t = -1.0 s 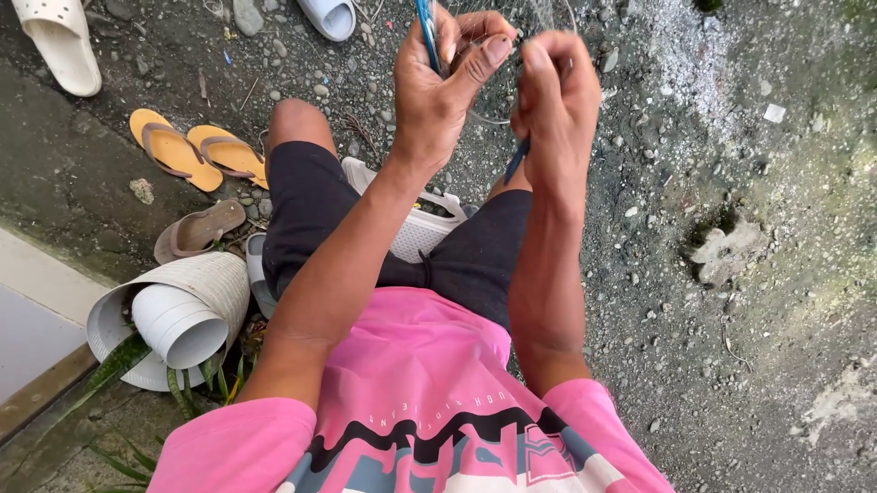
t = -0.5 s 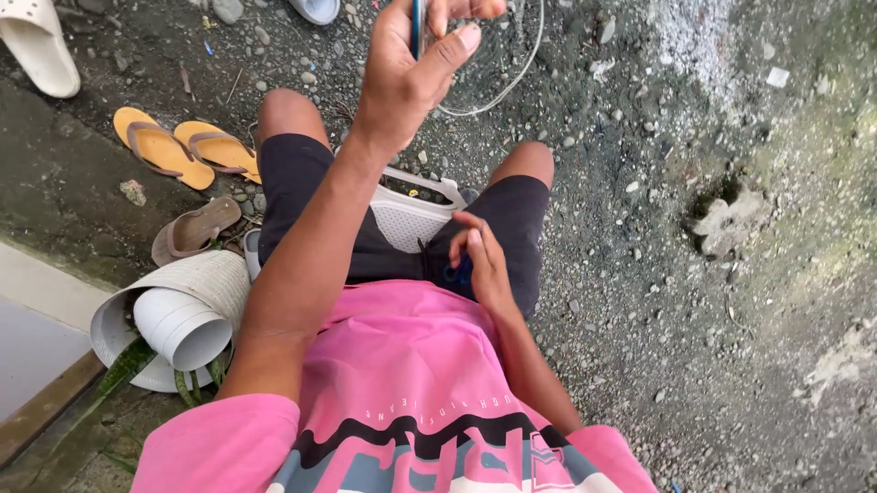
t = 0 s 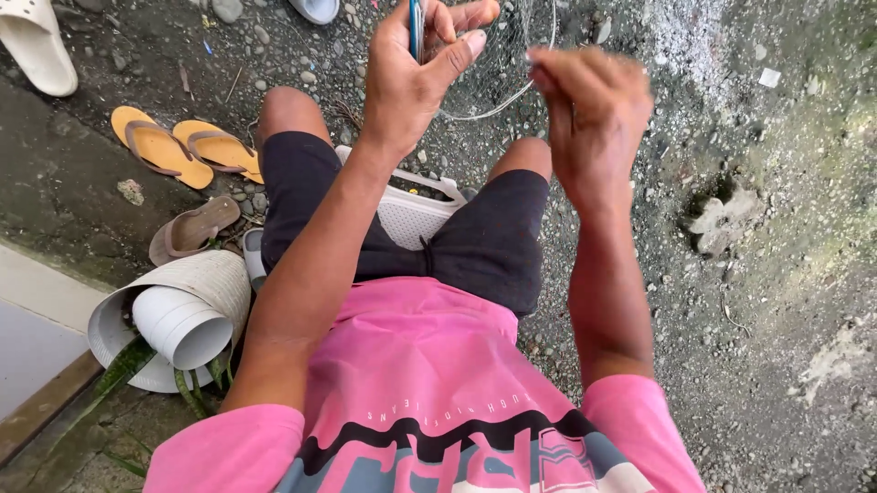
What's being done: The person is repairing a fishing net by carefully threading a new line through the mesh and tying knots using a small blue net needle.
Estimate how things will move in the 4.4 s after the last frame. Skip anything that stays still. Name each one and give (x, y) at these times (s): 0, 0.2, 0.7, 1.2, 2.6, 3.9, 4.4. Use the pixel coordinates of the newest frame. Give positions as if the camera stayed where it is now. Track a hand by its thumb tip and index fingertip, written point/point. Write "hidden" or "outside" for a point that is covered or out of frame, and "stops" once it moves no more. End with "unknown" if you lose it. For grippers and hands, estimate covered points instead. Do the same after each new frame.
blue net needle: (415, 27) (419, 32) (415, 30) (388, 27) (392, 35) stops
small blue-handled scissors: (537, 68) (527, 16) (559, 14) (555, 59) hidden hidden hidden
clear fishing net with white line: (518, 93) (514, 85) (497, 80) (488, 74) (487, 96) (487, 97) (487, 88)
left hand: (478, 38)/(447, 44) (484, 43)/(451, 49) (477, 32)/(447, 42) (454, 20)/(427, 24) (458, 26)/(430, 38) (451, 28)/(421, 31) (452, 29)/(426, 27)
right hand: (535, 66)/(528, 57) (526, 1)/(534, 6) outside outside/(535, 37) (490, 5)/(507, 37) (494, 8)/(509, 45) (508, 10)/(512, 40)

